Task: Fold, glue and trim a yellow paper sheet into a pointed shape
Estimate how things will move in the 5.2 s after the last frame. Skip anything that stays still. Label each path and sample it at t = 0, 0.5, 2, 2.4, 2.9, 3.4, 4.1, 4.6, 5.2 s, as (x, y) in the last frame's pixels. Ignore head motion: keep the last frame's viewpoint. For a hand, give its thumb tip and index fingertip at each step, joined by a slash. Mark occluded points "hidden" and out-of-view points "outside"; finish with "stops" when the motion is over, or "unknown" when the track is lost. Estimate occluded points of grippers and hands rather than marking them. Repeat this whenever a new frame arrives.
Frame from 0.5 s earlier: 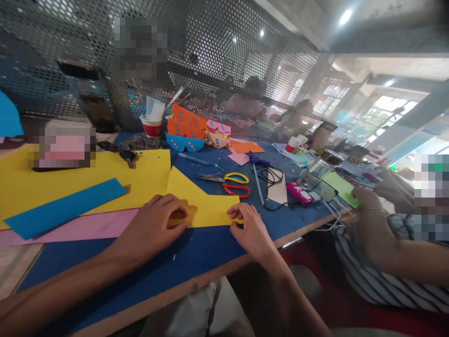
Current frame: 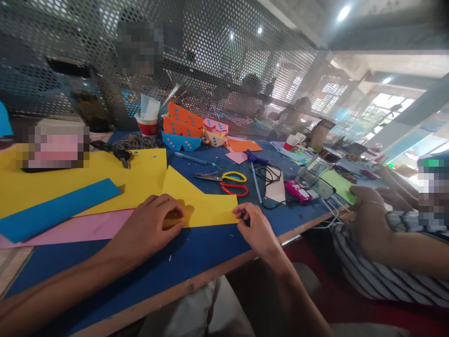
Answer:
pointed yellow paper sheet with a crease: (197, 205) (198, 205) (194, 206) (194, 207) (193, 205) (195, 207) (204, 216) (228, 234) (252, 244)
left hand: (184, 220)/(179, 217) (190, 219)/(180, 216) (151, 229)/(178, 213) (160, 224)/(179, 212) (162, 202)/(173, 195) (175, 195)/(176, 185) (167, 187)/(171, 175) (170, 198)/(179, 183) unknown
right hand: (244, 224)/(232, 215) (245, 221)/(236, 214) (244, 222)/(233, 222) (244, 221)/(234, 220) (236, 212)/(236, 201) (238, 214)/(238, 198) (263, 213)/(262, 214) (302, 191)/(295, 196) (323, 163)/(291, 177)

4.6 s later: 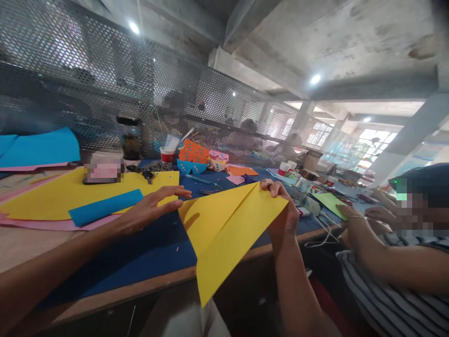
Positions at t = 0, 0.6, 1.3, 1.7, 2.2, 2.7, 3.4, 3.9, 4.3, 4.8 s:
pointed yellow paper sheet with a crease: (224, 229) (239, 226) (205, 244) (197, 253) (189, 255) (183, 246) (202, 237) (210, 232) (202, 208) (189, 219)
right hand: (272, 189)/(273, 197) (275, 166)/(266, 181) (245, 195)/(249, 189) (233, 196)/(235, 188) (232, 185)/(226, 186) (220, 197)/(225, 199) (236, 213)/(243, 217) (261, 209)/(263, 210) (263, 195)/(266, 195) (230, 224)/(232, 221)

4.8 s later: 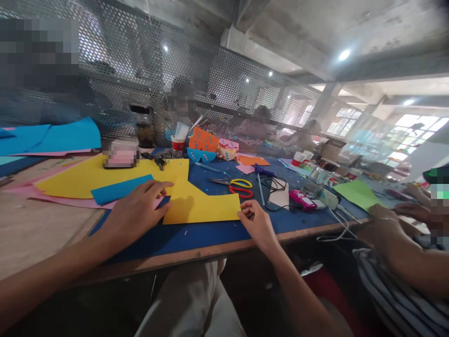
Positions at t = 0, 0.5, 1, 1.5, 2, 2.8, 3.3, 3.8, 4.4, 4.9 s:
pointed yellow paper sheet with a crease: (196, 205) (207, 206) (208, 204) (204, 206) (205, 205) (208, 207) (203, 206) (200, 207) stops
left hand: (177, 202)/(174, 190) (197, 216)/(195, 220) (204, 217)/(203, 209) (208, 209)/(204, 199) (207, 208)/(204, 198) (202, 207)/(199, 196) (194, 207)/(191, 195) (182, 218)/(184, 193) (172, 219)/(180, 192) (163, 218)/(179, 194)
right hand: (237, 212)/(240, 210) (226, 212)/(222, 214) (212, 221)/(210, 218) (213, 222)/(210, 217) (213, 223)/(211, 217) (227, 220)/(221, 215) (233, 221)/(225, 216) (237, 220)/(228, 217) (243, 220)/(230, 217) (246, 220)/(232, 217)

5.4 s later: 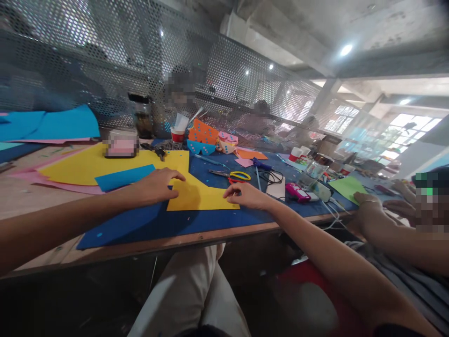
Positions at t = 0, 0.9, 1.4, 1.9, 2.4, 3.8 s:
pointed yellow paper sheet with a crease: (199, 196) (194, 182) (208, 196) (201, 195) stops
right hand: (228, 203)/(223, 202) (214, 209)/(213, 206) (221, 210)/(214, 204) (230, 210)/(222, 203) (235, 211)/(226, 204) (231, 194)/(227, 191)

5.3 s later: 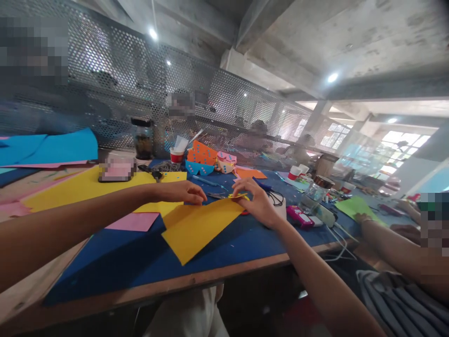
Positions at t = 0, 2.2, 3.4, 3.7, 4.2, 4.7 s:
pointed yellow paper sheet with a crease: (199, 225) (203, 248) (201, 252) stops
left hand: (205, 204)/(203, 204) (197, 203)/(191, 205) (182, 224)/(196, 221) (177, 228)/(196, 222) (183, 228)/(198, 222) (185, 230)/(199, 224)
right hand: (232, 198)/(234, 199) (207, 198)/(217, 204) (210, 211)/(216, 216) (210, 213)/(215, 218) (211, 211)/(217, 215) (213, 205)/(220, 212)

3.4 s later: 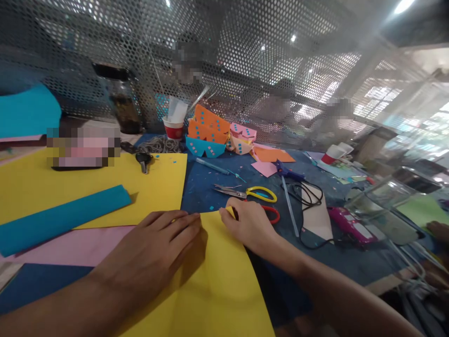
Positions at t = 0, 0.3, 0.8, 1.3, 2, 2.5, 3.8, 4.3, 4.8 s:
pointed yellow paper sheet with a crease: (207, 281) (207, 281) (208, 280) (209, 279) (206, 285) (202, 299) (198, 299) (197, 297) (198, 295)
left hand: (179, 239)/(201, 229) (172, 241)/(201, 230) (181, 243)/(203, 231) (184, 247)/(205, 234) (193, 245)/(204, 233) (193, 246)/(204, 231) (188, 245)/(204, 228) (188, 245)/(203, 226) (190, 242)/(205, 222)
right hand: (220, 211)/(228, 220) (220, 214)/(227, 222) (222, 211)/(231, 221) (224, 203)/(235, 214) (227, 206)/(237, 216) (234, 229)/(254, 246) (238, 230)/(256, 253) (240, 244)/(259, 264) (242, 247)/(259, 270)

